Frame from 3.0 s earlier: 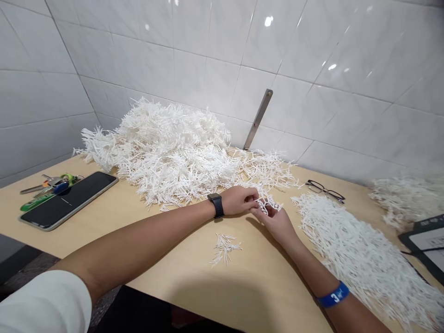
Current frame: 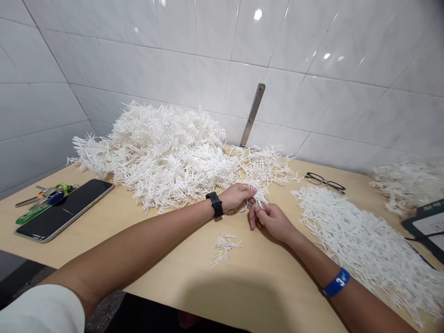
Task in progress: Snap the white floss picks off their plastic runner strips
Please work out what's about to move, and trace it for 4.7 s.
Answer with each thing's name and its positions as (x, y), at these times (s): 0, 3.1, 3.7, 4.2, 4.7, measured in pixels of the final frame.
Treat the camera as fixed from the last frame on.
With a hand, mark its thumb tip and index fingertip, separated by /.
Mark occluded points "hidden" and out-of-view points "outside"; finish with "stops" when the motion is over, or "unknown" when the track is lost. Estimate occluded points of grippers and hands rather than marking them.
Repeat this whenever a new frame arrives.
white plastic runner strip with floss picks: (257, 197) (249, 193) (246, 193) (246, 198) (250, 192)
left hand: (266, 189)/(255, 201) (257, 184)/(252, 192) (255, 184)/(248, 192) (258, 189)/(247, 196) (260, 195)/(251, 195)
right hand: (251, 207)/(252, 221) outside (247, 211)/(239, 217) (250, 199)/(255, 212) (254, 195)/(254, 202)

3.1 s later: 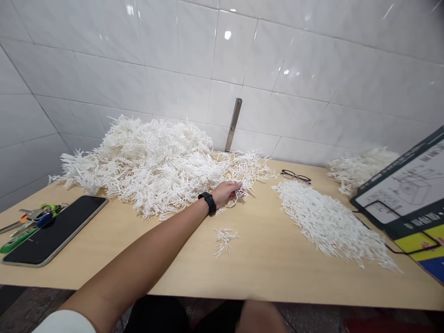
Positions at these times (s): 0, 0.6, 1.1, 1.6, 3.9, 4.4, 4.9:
right hand: (229, 327)/(222, 310) (241, 205)/(234, 212) (241, 196)/(246, 207) (244, 192)/(245, 199) (255, 183)/(244, 190) (242, 192)/(245, 206) (240, 197)/(250, 210)

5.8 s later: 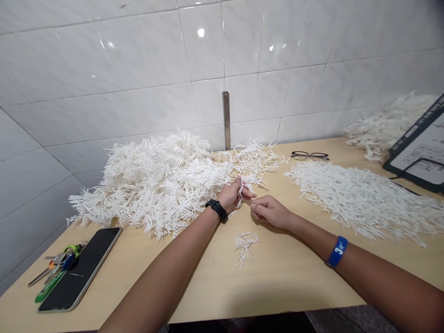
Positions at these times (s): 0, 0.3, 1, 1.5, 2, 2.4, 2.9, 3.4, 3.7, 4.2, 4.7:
white plastic runner strip with floss picks: (242, 190) (245, 189) (248, 194) (242, 191) (244, 188) (248, 192) (247, 194) (241, 192) (243, 194) (241, 190) (252, 194)
left hand: (244, 174)/(250, 189) (243, 174)/(255, 182) (255, 183)/(249, 196) (243, 172)/(248, 186) (244, 174)/(255, 184) (255, 181)/(259, 196) (258, 184)/(258, 199) (245, 175)/(248, 188) (248, 176)/(254, 188) (247, 176)/(255, 179) (250, 178)/(258, 204)
right hand: (250, 205)/(262, 218) (259, 190)/(259, 195) (250, 191)/(261, 205) (245, 205)/(259, 214) (266, 178)/(261, 188) (252, 188)/(257, 202) (253, 189)/(258, 204) (249, 202)/(258, 216) (246, 204)/(261, 215) (248, 206)/(248, 216) (263, 183)/(257, 186)

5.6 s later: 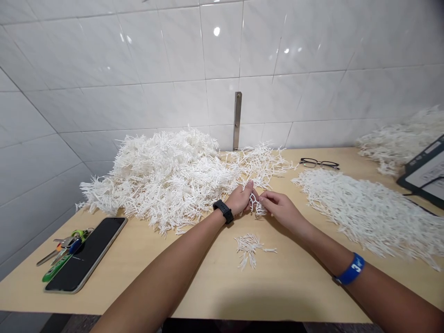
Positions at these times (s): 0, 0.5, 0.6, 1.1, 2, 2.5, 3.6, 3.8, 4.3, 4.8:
white plastic runner strip with floss picks: (255, 202) (253, 203) (254, 203) (257, 202) (259, 200) (258, 203) (259, 209) (260, 206) (260, 204) (259, 196)
left hand: (253, 179)/(258, 202) (254, 178)/(256, 202) (253, 178)/(257, 202) (267, 190)/(254, 203) (266, 190)/(274, 193) (266, 190)/(276, 194) (267, 193)/(269, 205) (268, 192)/(275, 202) (266, 189)/(276, 200) (260, 182)/(261, 195)
right hand: (257, 198)/(260, 207) (252, 204)/(258, 214) (252, 204)/(260, 214) (257, 197)/(259, 208) (260, 196)/(258, 204) (258, 199)/(264, 209) (253, 201)/(260, 215) (250, 208)/(257, 219) (253, 210)/(258, 220) (253, 204)/(265, 220)

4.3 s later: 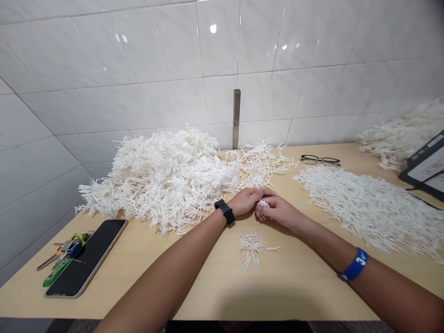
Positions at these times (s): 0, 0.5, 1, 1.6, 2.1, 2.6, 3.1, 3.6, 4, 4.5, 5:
white plastic runner strip with floss picks: (262, 203) (261, 194) (260, 195) (260, 198) (259, 196) (256, 197) (255, 197) (257, 195) (259, 195) (254, 197) (249, 195)
left hand: (267, 187)/(278, 199) (261, 180)/(262, 194) (261, 179)/(257, 193) (263, 182)/(259, 196) (262, 181)/(258, 195) (261, 182)/(257, 195) (260, 180)/(254, 192) (263, 182)/(262, 202) (269, 186)/(277, 199) (263, 184)/(259, 196) (256, 180)/(260, 193)
right hand: (254, 209)/(260, 219) (254, 203)/(267, 219) (256, 204)/(271, 221) (258, 207)/(272, 221) (257, 205)/(265, 220) (259, 204)/(270, 218) (258, 203)/(264, 215) (259, 193)/(261, 206) (257, 196)/(263, 210) (257, 197)/(266, 214) (253, 220)/(266, 231)

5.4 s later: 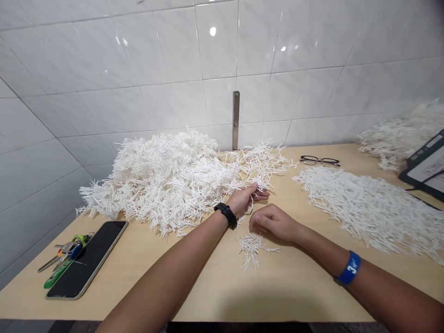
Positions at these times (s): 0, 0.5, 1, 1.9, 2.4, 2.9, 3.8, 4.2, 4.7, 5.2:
left hand: (259, 181)/(266, 192) (266, 189)/(264, 207) (262, 183)/(260, 197) (257, 181)/(267, 188) (268, 192)/(259, 207) (267, 191)/(264, 205) (261, 186)/(263, 196) (251, 181)/(255, 190) (255, 179)/(257, 190) (255, 179)/(260, 191)
right hand: (252, 216)/(256, 232) (265, 187)/(265, 209) (261, 191)/(262, 212) (260, 201)/(266, 219) (263, 189)/(261, 208) (264, 190)/(269, 207) (256, 203)/(272, 212) (253, 220)/(271, 227) (252, 223)/(270, 227) (254, 226)/(261, 237)

